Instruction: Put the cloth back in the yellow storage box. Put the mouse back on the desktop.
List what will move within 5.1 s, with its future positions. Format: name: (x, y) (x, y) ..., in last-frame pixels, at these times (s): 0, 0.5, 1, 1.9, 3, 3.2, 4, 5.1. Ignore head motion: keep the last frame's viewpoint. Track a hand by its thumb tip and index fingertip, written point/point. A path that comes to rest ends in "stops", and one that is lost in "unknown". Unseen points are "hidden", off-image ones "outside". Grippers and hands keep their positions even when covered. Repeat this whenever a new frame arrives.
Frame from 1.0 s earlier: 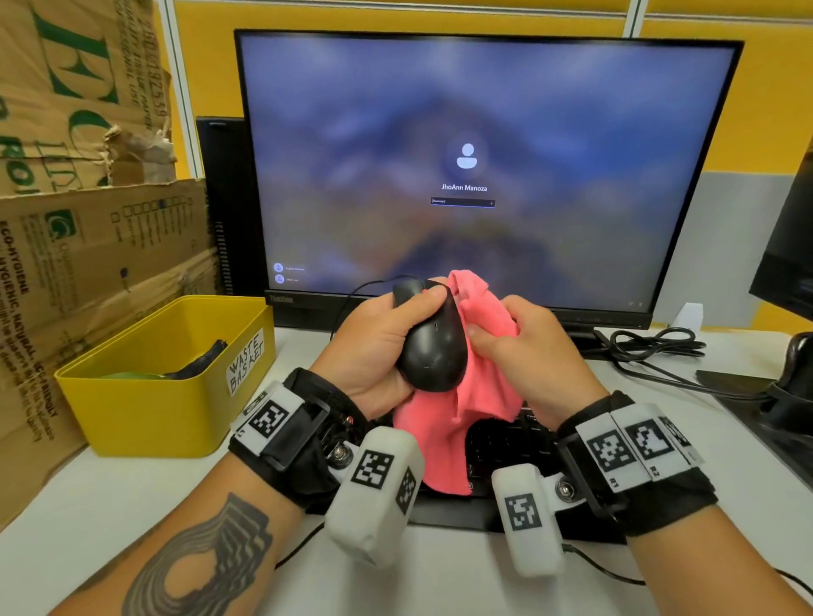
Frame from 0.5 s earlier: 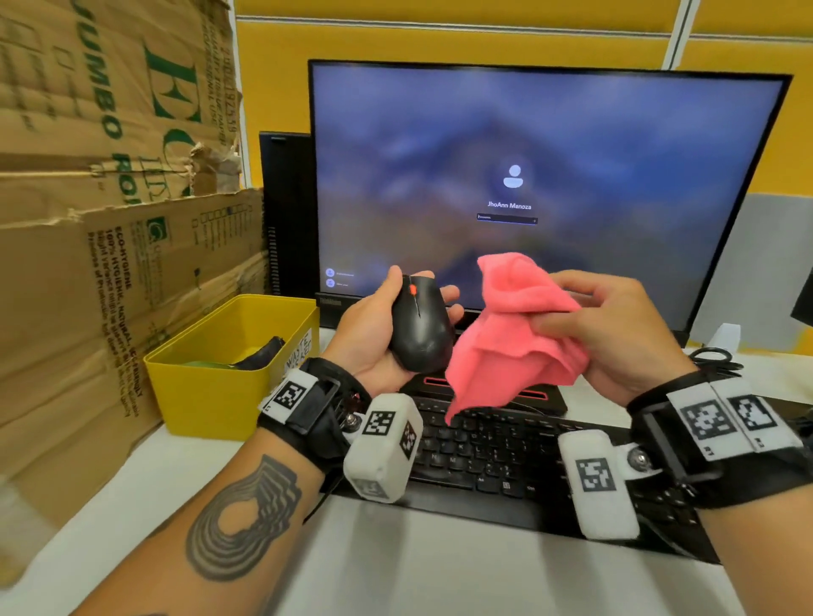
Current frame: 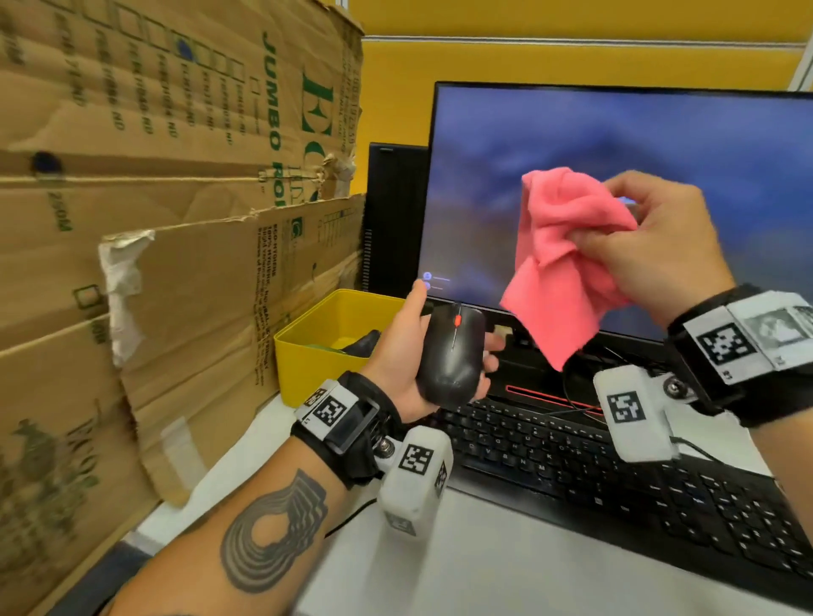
black wired computer mouse: (451, 356) (345, 389) (306, 378) (324, 371) (475, 338) (561, 334) outside outside
pink cloth: (564, 260) (428, 257) (354, 304) (352, 328) (352, 328) (352, 328) (352, 328) hidden
left hand: (424, 279)/(492, 322) (326, 302)/(389, 363) (281, 297)/(356, 353) (298, 288)/(375, 342) (453, 274)/(514, 313) (527, 266)/(583, 294) outside (791, 405)/(767, 432)
right hand: (566, 233)/(577, 217) (447, 246)/(421, 222) (347, 274)/(356, 306) (344, 266)/(355, 310) (487, 272)/(496, 281) (571, 319)/(583, 299) outside outside

